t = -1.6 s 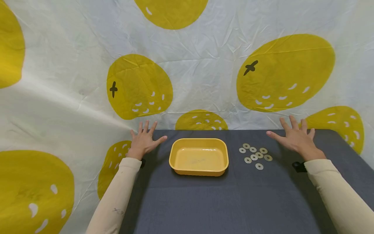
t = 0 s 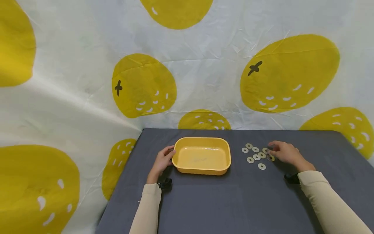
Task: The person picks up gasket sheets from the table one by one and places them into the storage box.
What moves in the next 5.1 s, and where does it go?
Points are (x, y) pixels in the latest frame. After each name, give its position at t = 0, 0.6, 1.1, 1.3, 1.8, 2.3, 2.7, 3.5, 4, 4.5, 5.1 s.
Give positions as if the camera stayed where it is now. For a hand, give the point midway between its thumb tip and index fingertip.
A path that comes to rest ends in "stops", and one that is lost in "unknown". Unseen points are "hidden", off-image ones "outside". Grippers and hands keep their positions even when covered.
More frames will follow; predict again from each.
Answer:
metal washer gasket: (265, 150) (265, 150) (265, 150) (265, 149) (264, 145) (253, 140) (237, 138) (203, 140) (191, 145) (184, 148) (186, 151)
right hand: (273, 148) (270, 150) (271, 150) (270, 150) (268, 144) (258, 139) (243, 138) (208, 140) (196, 145) (188, 146) (190, 148)

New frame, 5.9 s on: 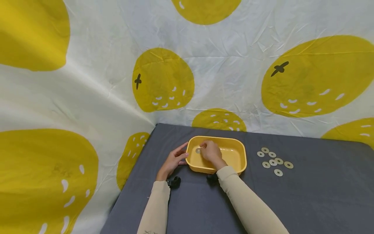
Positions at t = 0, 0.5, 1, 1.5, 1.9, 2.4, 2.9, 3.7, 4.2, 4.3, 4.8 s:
metal washer gasket: (289, 165) (289, 165) (288, 165) (288, 164) (288, 164) (288, 165) (289, 164) (289, 156) (287, 148) (285, 147) (258, 149)
right hand: (204, 147) (239, 146) (286, 155) (294, 162) (295, 165) (295, 165) (295, 165) (294, 156) (292, 148) (289, 147) (265, 149)

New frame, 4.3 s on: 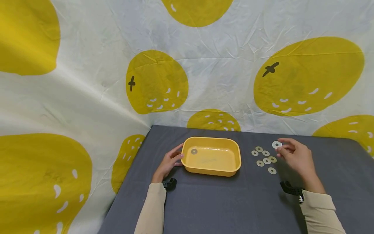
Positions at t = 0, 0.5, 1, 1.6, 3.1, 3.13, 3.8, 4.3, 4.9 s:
metal washer gasket: (277, 145) (252, 148) (239, 153) (215, 155) (198, 146) (198, 145) (201, 152) stops
right hand: (282, 145) (258, 147) (244, 152) (220, 155) (202, 144) (202, 144) (204, 149) (204, 151) (203, 145)

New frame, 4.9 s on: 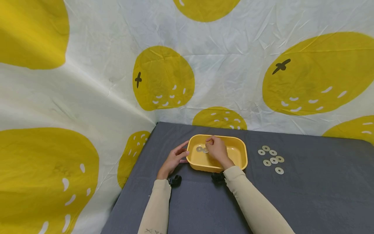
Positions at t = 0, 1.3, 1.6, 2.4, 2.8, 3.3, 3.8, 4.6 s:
right hand: (209, 143) (282, 151) (286, 157) (286, 160) stops

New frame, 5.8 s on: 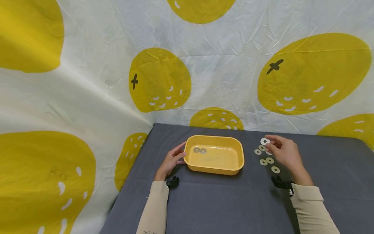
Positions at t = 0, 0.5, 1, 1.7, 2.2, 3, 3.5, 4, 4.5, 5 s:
metal washer gasket: (265, 141) (250, 141) (236, 146) (216, 147) (209, 146) (209, 151) (210, 153) stops
right hand: (271, 141) (256, 141) (241, 146) (221, 147) (214, 146) (213, 148) (214, 151) (214, 152) (214, 147) (221, 143)

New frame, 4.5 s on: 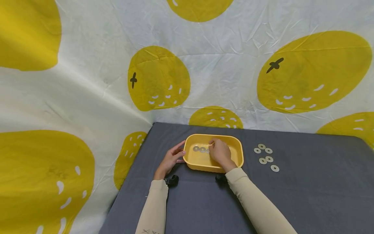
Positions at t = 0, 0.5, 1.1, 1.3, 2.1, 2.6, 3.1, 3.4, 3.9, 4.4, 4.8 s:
metal washer gasket: (269, 159) (269, 159) (269, 159) (269, 159) (269, 159) (269, 159) (269, 158) (269, 158) (271, 158) (271, 157) (274, 150)
right hand: (213, 145) (220, 140) (265, 141) (273, 142) (275, 158) (275, 160) (276, 160) (275, 160) (274, 159) (275, 157) (279, 151)

